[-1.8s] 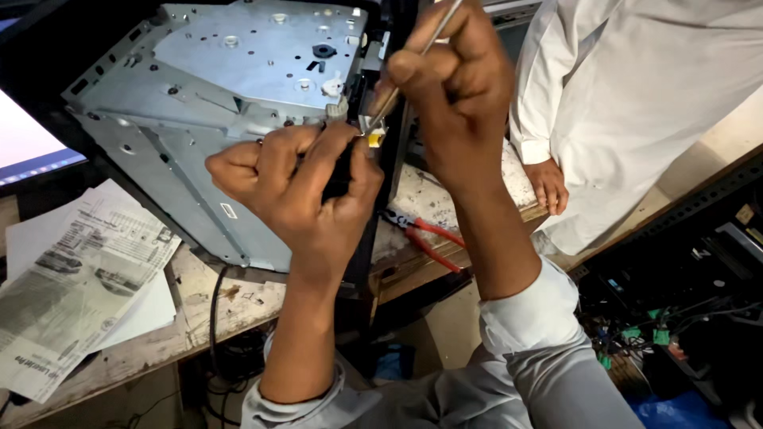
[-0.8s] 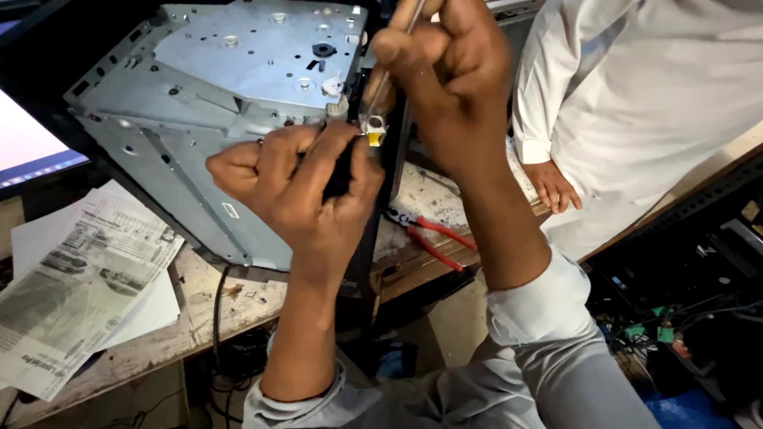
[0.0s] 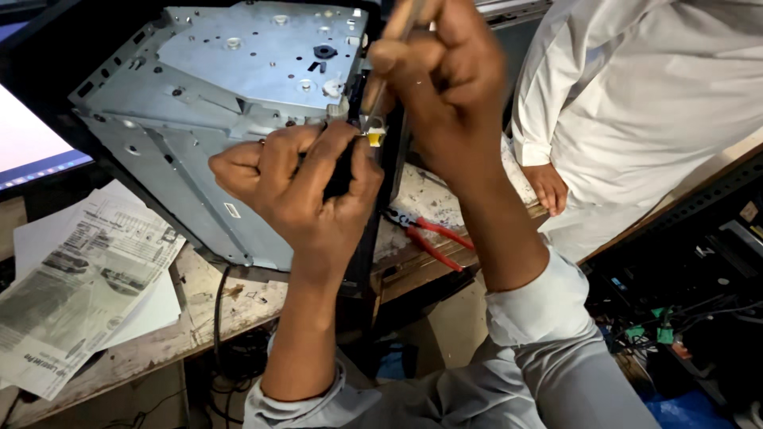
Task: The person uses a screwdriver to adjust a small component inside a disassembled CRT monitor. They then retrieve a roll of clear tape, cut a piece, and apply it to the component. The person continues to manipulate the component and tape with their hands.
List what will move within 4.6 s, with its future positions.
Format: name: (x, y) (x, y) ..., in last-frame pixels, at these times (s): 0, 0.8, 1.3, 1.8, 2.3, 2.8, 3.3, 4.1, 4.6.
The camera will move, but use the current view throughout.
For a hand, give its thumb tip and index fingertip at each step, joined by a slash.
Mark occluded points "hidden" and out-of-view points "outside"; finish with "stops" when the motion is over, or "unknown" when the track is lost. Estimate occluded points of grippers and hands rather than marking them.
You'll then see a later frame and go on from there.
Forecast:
long green-handled screwdriver: (408, 24) (391, 43) (402, 34) (412, 12) (628, 234) (623, 243) (621, 206) (646, 213) (648, 146)
right hand: (382, 43)/(395, 43) (375, 39)/(380, 43) (389, 38)/(387, 15) (384, 38)/(394, 30) (394, 138)/(392, 138) (375, 132)/(385, 133) (388, 139)/(402, 138) (367, 135)/(391, 126) (386, 133)/(400, 113)

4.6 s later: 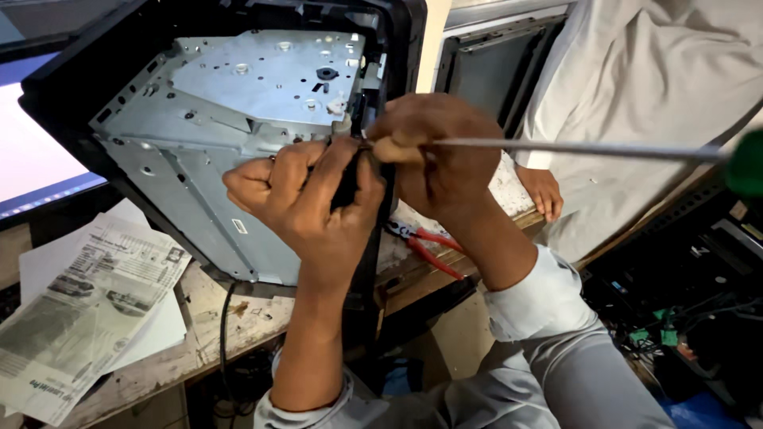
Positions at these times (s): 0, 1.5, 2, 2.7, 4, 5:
long green-handled screwdriver: (620, 150) (638, 116) (652, 119) (652, 79) outside (458, 31)
left hand: (362, 156)/(353, 143) (373, 154)/(360, 149) (372, 152)/(361, 149) (368, 157)/(360, 153) (344, 178)/(338, 173) (360, 166)/(351, 155)
right hand: (388, 147)/(400, 129) (400, 133)/(408, 120) (401, 134)/(400, 128) (408, 141)/(411, 126) (385, 102)/(390, 89) (383, 102)/(395, 93)

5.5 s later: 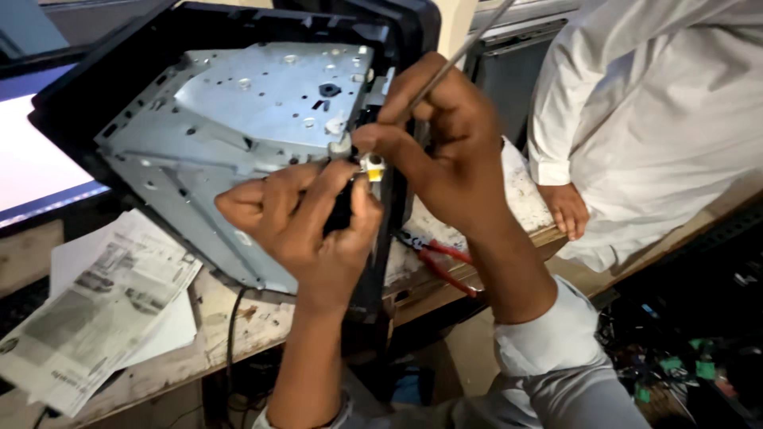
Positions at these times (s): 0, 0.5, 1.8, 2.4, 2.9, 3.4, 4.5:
long green-handled screwdriver: (471, 42) (475, 53) (462, 152) (440, 177) (437, 166) (436, 177) (507, 143)
left hand: (363, 182)/(349, 169) (361, 182)/(349, 169) (362, 177)/(333, 156) (357, 199)/(357, 188) (351, 189)/(359, 146) (337, 177)/(333, 135) (318, 164)/(318, 139)
right hand: (360, 132)/(389, 124) (358, 141)/(389, 139) (482, 204)/(476, 212) (466, 208)/(463, 212) (464, 200)/(461, 211) (455, 204)/(451, 194) (534, 206)/(524, 211)

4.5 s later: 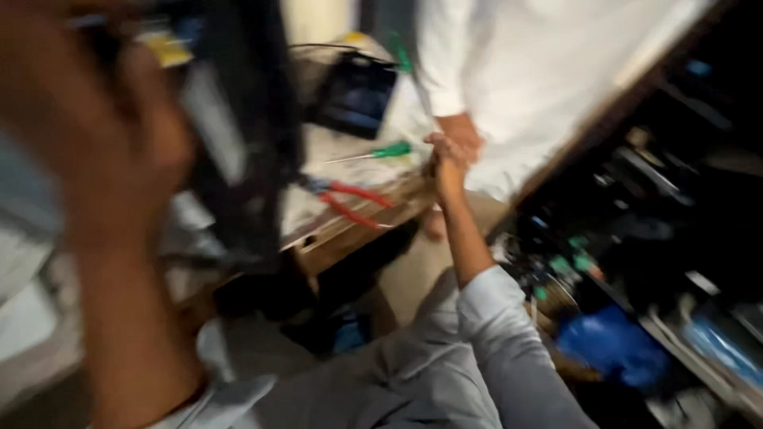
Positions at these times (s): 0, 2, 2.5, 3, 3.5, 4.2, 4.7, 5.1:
wooden drawer: (372, 226) (394, 221) (399, 224) (410, 248) (415, 248) (415, 260) (429, 253) (429, 253)
small white cutter blade: hidden hidden hidden hidden hidden hidden (380, 138) (362, 174)
left hand: (136, 87)/(119, 50) (67, 178)/(74, 170) (130, 190)/(122, 177) (376, 294)/(376, 268) (373, 307)/(372, 274) (378, 310)/(382, 280) (370, 212)/(360, 201) (358, 200)/(349, 186)
right hand: (443, 142)/(435, 148) (385, 243)/(392, 225) (413, 267)/(414, 262) (509, 187)/(494, 193) (458, 225)/(457, 227) (433, 256)/(436, 257) (379, 156)/(388, 141) (366, 184)/(368, 176)

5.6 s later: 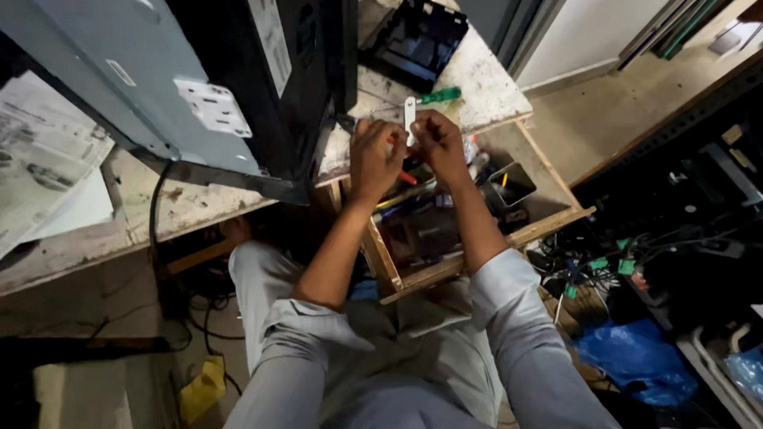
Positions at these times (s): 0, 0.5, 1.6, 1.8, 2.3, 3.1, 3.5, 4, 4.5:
small white cutter blade: (410, 120) (413, 117) (414, 117) (420, 118) (539, 111) (539, 139) (452, 178) (416, 230) (376, 288)
roll of clear tape: hidden hidden hidden hidden hidden (559, 99) (427, 134) (416, 154) (366, 226)
left hand: (403, 136)/(399, 133) (403, 132)/(401, 128) (402, 129)/(397, 127) (400, 129)/(397, 124) (398, 124)/(396, 118) (397, 126)/(397, 124) (417, 161)/(398, 104) (407, 190)/(405, 137) (369, 233)/(362, 217)
right hand: (415, 125)/(411, 123) (418, 122)/(414, 122) (419, 122)/(417, 124) (423, 120)/(422, 123) (529, 106)/(524, 107) (535, 146)/(542, 137) (441, 180)/(438, 175) (445, 220)/(435, 207) (369, 288)/(363, 280)

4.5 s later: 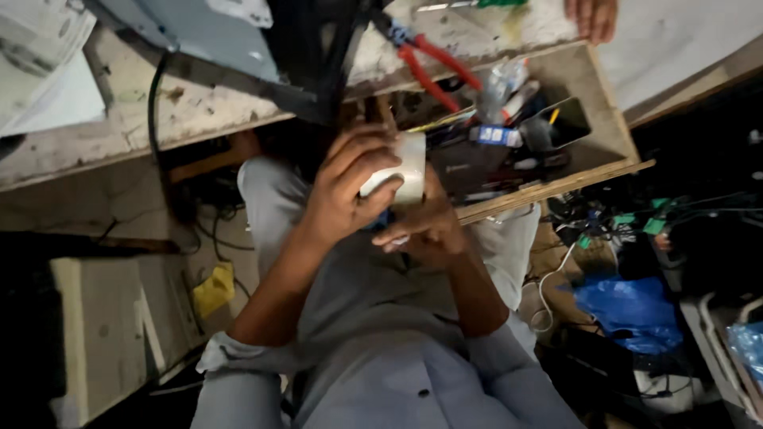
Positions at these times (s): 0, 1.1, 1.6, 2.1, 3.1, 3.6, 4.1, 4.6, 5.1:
small white cutter blade: (398, 241) (376, 243) (385, 242) (395, 242) hidden hidden hidden (408, 205) (406, 200)
roll of clear tape: (396, 168) (388, 181) (395, 168) (394, 174) (401, 151) (400, 157) (398, 163) (397, 169) (392, 157)
left hand: (401, 179)/(396, 159) (379, 178)/(386, 167) (396, 182)/(406, 169) (395, 178)/(396, 164) (448, 159)/(461, 142) (521, 103)/(543, 76) (457, 122)/(476, 91) (390, 149)/(396, 120) (382, 157)/(380, 116)
right hand: (388, 238)/(385, 231) (375, 249)/(371, 239) (385, 242)/(384, 231) (388, 254)/(386, 243) (417, 222)/(417, 208) unknown

